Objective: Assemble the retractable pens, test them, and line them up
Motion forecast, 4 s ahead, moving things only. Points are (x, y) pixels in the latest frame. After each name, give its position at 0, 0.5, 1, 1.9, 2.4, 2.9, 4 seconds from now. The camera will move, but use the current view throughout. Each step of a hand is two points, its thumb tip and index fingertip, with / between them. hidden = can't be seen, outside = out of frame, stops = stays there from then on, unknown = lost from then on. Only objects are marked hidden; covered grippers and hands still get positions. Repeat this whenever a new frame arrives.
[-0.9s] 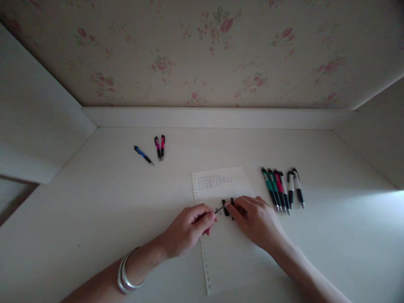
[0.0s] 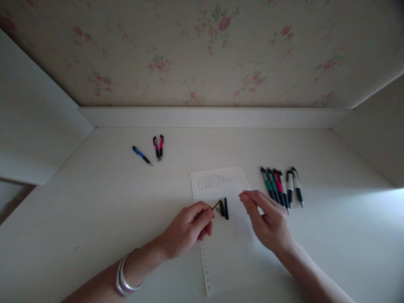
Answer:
pink pen barrel with black clicker: hidden hidden hidden hidden (207, 236) (226, 213) (233, 208)
thin ink refill: (215, 205) (214, 202) (222, 209) (238, 207) (223, 203) stops
sheet of notepaper with scribbles: (230, 227) (230, 227) (230, 227) (230, 227) (230, 227) (230, 227) (220, 218)
left hand: (215, 211)/(211, 225) (212, 208)/(211, 222) (218, 217)/(215, 232) (212, 206)/(213, 220) (215, 207)/(218, 212) (215, 207)/(220, 209) (203, 204)/(209, 202)
right hand: (243, 200)/(236, 200) (229, 209)/(228, 215) (226, 226)/(212, 213) (240, 199)/(233, 197) (213, 235)/(204, 232) (231, 221)/(225, 210) (240, 218)/(226, 207)

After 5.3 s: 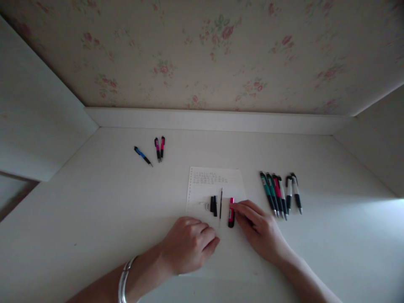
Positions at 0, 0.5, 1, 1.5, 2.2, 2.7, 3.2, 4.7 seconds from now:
pink pen barrel with black clicker: (232, 212) (231, 211) (239, 214) (227, 214) (208, 215) (194, 205) (201, 209) (193, 217)
thin ink refill: (221, 206) (221, 206) (221, 206) (221, 206) (221, 206) (221, 206) (224, 197) (228, 202)
left hand: (218, 239)/(209, 246) (217, 239)/(209, 245) (217, 235)/(209, 242) (203, 210)/(207, 203) (211, 223)/(215, 219) (199, 207)/(201, 204) (201, 209)/(205, 208) (201, 210)/(208, 207)
right hand: (240, 213)/(230, 208) (232, 214)/(230, 201) (239, 211)/(237, 204) (222, 204)/(226, 211) (213, 211)/(204, 202) (224, 203)/(227, 212) (223, 202)/(224, 211) (226, 196)/(225, 206)

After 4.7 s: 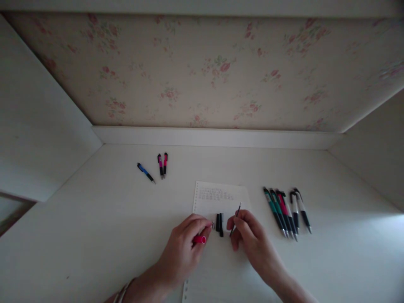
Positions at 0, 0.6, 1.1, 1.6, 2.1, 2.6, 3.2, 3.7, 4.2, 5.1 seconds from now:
pink pen barrel with black clicker: (199, 240) (196, 238) (197, 238) (195, 239) (204, 227) (208, 232) (212, 238) (214, 242) hidden hidden
thin ink refill: (235, 221) (229, 214) (229, 217) (226, 219) (228, 217) (229, 221) (226, 234) (228, 237) (221, 230) (204, 216)
left hand: (207, 231)/(214, 228) (207, 229)/(212, 228) (207, 228)/(210, 227) (211, 232)/(208, 227) (206, 231)/(213, 221) (211, 235)/(216, 226) (214, 244)/(220, 234) (216, 247)/(219, 245) (210, 242)/(220, 231) (199, 224)/(203, 234)
right hand: (232, 215)/(232, 226) (231, 214)/(228, 214) (229, 218)/(227, 217) (231, 217)/(229, 218) (235, 215)/(234, 216) (230, 220)/(227, 220) (222, 235)/(218, 240) (221, 241)/(216, 245) (214, 249)/(215, 241) (228, 224)/(220, 213)

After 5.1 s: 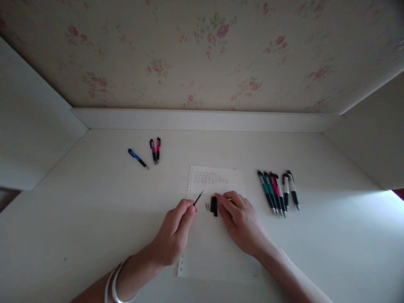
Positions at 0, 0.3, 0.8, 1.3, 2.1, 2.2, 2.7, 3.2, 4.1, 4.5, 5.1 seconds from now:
thin ink refill: (198, 199) (200, 201) (198, 197) (206, 201) (213, 213) (213, 213) (213, 214) (212, 214) (210, 208) (211, 210) (214, 211)
black lower pen tube: (216, 207) (216, 207) (216, 207) (216, 207) (216, 207) (216, 207) (216, 207) (216, 207) (225, 211) (229, 209) (231, 198)
left hand: (193, 206)/(197, 216) (196, 207)/(198, 223) (195, 204)/(199, 215) (203, 209)/(203, 223) (210, 218)/(210, 233) (210, 217)/(209, 233) (210, 218)/(209, 233) (210, 218)/(209, 232) (207, 214)/(207, 227) (208, 216)/(208, 229) (210, 218)/(209, 231)
right hand: (222, 205)/(214, 195) (219, 205)/(216, 200) (222, 204)/(220, 204) (225, 200)/(222, 200) (224, 204)/(223, 204) (224, 204)/(223, 204) (223, 205)/(224, 204) (222, 209)/(220, 198) (221, 206)/(220, 205) (228, 203)/(222, 198) (234, 195)/(233, 190)

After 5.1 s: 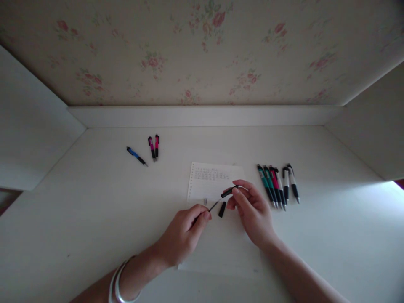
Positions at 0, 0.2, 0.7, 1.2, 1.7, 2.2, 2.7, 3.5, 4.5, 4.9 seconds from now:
black lower pen tube: (229, 191) (226, 195) (216, 207) (212, 213) (216, 214) (218, 216) (217, 218) (215, 216) stops
left hand: (210, 212)/(210, 225) (210, 212)/(210, 225) (213, 216)/(212, 227) (215, 221)/(221, 220) (208, 217)/(207, 232) (210, 220)/(210, 236) (212, 223)/(214, 230) (211, 220)/(211, 233) (211, 217)/(212, 230) (210, 216)/(209, 235)
right hand: (233, 189)/(232, 184) (231, 191)/(230, 186) (225, 203)/(221, 194) (219, 208)/(218, 208) (216, 214)/(213, 207) (215, 219)/(209, 211) (213, 221)/(208, 218) (214, 217)/(207, 214) (213, 214)/(215, 222) (215, 213)/(210, 223)

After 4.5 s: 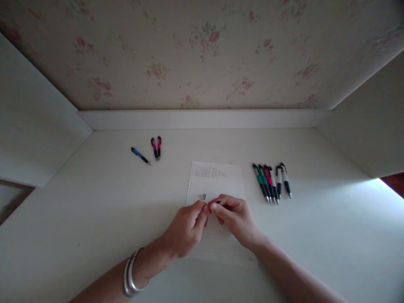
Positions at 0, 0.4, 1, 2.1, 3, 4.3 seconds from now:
pink pen barrel with black clicker: hidden hidden hidden (202, 203) (203, 211) (195, 211)
black lower pen tube: (213, 204) (211, 202) (215, 213) (208, 191) (214, 201) (209, 200)
black rubber grip sleeve: hidden hidden hidden (217, 209) (224, 191) (210, 198)
silver pen tip cone: (204, 197) (204, 197) (204, 197) (204, 197) (204, 197) (217, 191)
left hand: (209, 208)/(210, 221) (208, 207)/(207, 224) (214, 219)/(212, 239) (205, 203)/(208, 198) (211, 209)/(214, 206) (206, 204)/(210, 208)
right hand: (210, 204)/(212, 212) (212, 203)/(208, 213) (215, 217)/(206, 213) (216, 203)/(217, 209) (226, 189)/(225, 181) (213, 192)/(208, 191)

